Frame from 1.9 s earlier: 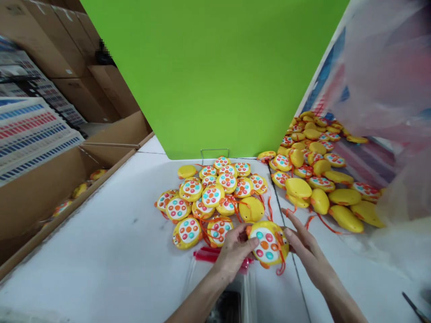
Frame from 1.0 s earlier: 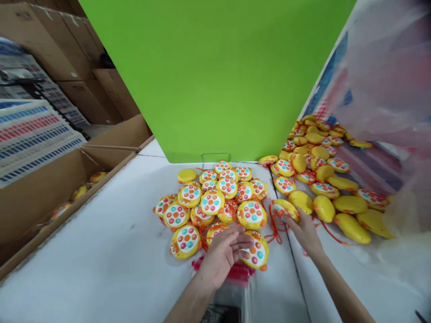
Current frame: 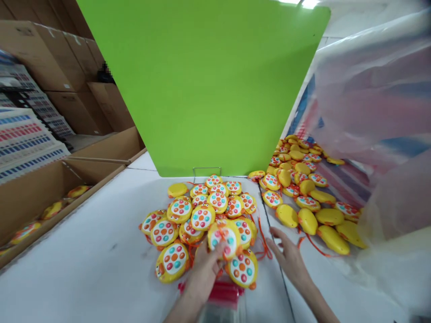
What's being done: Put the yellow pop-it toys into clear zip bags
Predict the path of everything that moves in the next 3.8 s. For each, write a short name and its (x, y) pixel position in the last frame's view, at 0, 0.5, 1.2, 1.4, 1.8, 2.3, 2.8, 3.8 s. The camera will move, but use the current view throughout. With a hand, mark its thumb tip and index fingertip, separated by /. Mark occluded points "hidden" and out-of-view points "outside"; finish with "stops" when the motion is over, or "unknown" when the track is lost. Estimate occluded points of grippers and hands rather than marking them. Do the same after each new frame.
yellow pop-it toy: (224, 239) (227, 213) stops
yellow pop-it toy: (287, 215) (284, 217) (251, 281) (250, 274) (249, 291) (162, 184) stops
yellow pop-it toy: (308, 221) (308, 221) (308, 221) (308, 221) (308, 221) (296, 216) (268, 268) (205, 202)
left hand: (224, 242)/(222, 233) (232, 254)/(237, 253) (247, 267)/(251, 258) (249, 277)/(250, 260) (249, 280)/(250, 268) (224, 246)/(231, 245) (257, 273)/(251, 246) (220, 241)/(226, 240)
right hand: (270, 242)/(268, 229) (288, 214)/(289, 207) (259, 271)/(251, 251) (255, 276)/(252, 259) (253, 275)/(249, 269) (293, 223)/(297, 212) (274, 252)/(265, 240) (265, 202)/(275, 195)

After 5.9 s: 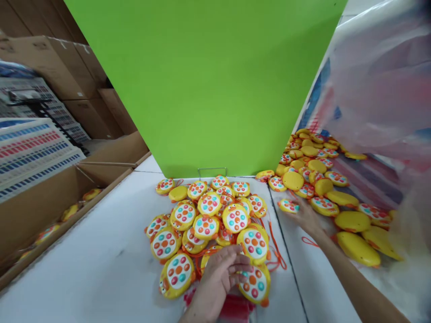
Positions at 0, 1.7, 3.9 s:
yellow pop-it toy: (358, 249) (340, 242) hidden
left hand: (235, 253)/(242, 252) (246, 265)/(252, 266) unknown
right hand: (286, 210)/(291, 202) (347, 249)/(344, 241) unknown

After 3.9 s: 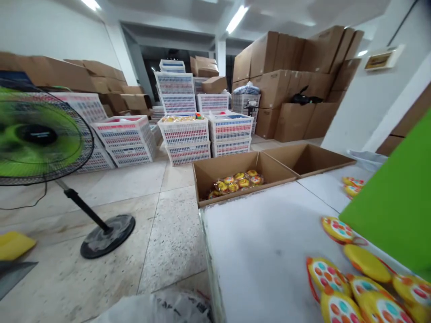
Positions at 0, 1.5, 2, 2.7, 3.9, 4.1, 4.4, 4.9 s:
yellow pop-it toy: hidden hidden (307, 265) outside outside stops

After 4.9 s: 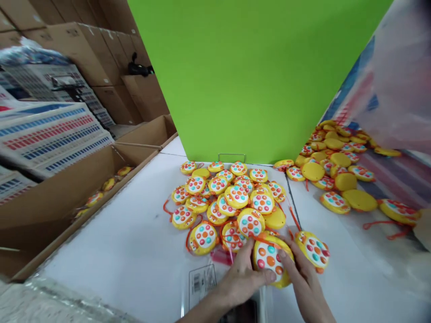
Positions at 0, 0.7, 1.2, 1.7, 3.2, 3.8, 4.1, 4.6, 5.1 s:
yellow pop-it toy: (273, 260) (310, 287) (355, 319) (355, 319) (337, 311) (280, 240) (262, 273) (263, 289) (251, 290)
clear zip bag: hidden hidden (245, 322) (245, 322) (245, 322) (246, 313) (244, 314) (244, 320) (241, 321)
stack of clear zip bags: (226, 292) (235, 284) (245, 304) (252, 316) (244, 320) stops
left hand: (283, 279)/(274, 245) (221, 275)/(220, 255) (230, 306)/(222, 273) (241, 293)/(244, 271) (251, 295)/(257, 284) (254, 299)/(255, 296) (251, 306)/(250, 285) (253, 306)/(254, 304) (226, 287)/(228, 280)
right hand: (283, 251)/(278, 237) (320, 277)/(315, 264) (286, 308)/(284, 281) (305, 314)/(310, 300) (323, 302)/(319, 274) (291, 233)/(287, 221) (273, 273)/(272, 250) (277, 297)/(268, 269) (269, 306)/(265, 270)

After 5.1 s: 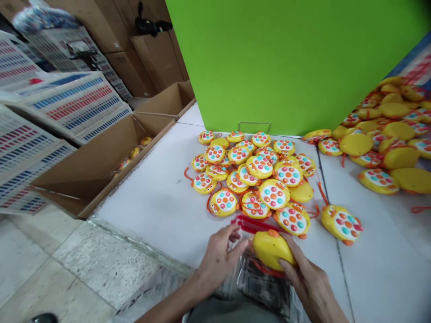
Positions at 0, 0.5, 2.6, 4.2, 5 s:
yellow pop-it toy: (293, 220) (293, 220) (294, 218) (295, 254) (276, 297)
yellow pop-it toy: (273, 249) (275, 289) (99, 175) hidden hidden
clear zip bag: (261, 272) (271, 280) (99, 176) hidden hidden
clear zip bag: hidden hidden (260, 270) hidden (271, 286)
left hand: (244, 244)/(246, 238) (259, 241)/(262, 244) unknown
right hand: (284, 263)/(283, 235) (271, 255)/(270, 260) (300, 230)/(290, 209) (305, 267)/(295, 243) (279, 267)/(280, 280)

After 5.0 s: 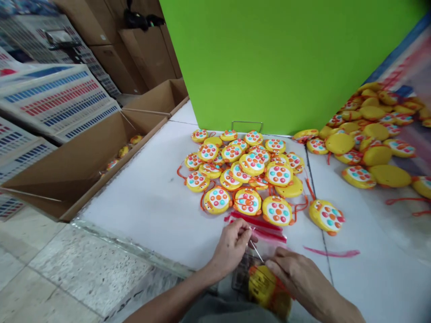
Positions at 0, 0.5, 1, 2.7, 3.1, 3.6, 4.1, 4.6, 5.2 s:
yellow pop-it toy: (267, 286) (266, 280) (271, 274) (115, 181) stops
yellow pop-it toy: (277, 211) (277, 211) (277, 211) (277, 211) (283, 211) (281, 272) (270, 244) (271, 276) (262, 283)
clear zip bag: (263, 276) (263, 274) (268, 266) (113, 183) stops
clear zip bag: hidden hidden hidden (257, 263) (255, 266) (254, 266) (260, 270) (264, 271) (261, 273)
left hand: (252, 231)/(252, 237) (253, 243)/(261, 251) (250, 238)/(253, 242) (216, 232)/(220, 226) (258, 254)/(261, 254) (257, 259)/(262, 253) (252, 256)/(254, 256) (242, 229)/(243, 235) (258, 227)/(258, 234)
right hand: (270, 260)/(271, 272) (260, 235)/(256, 236) (360, 273)/(359, 267) unknown

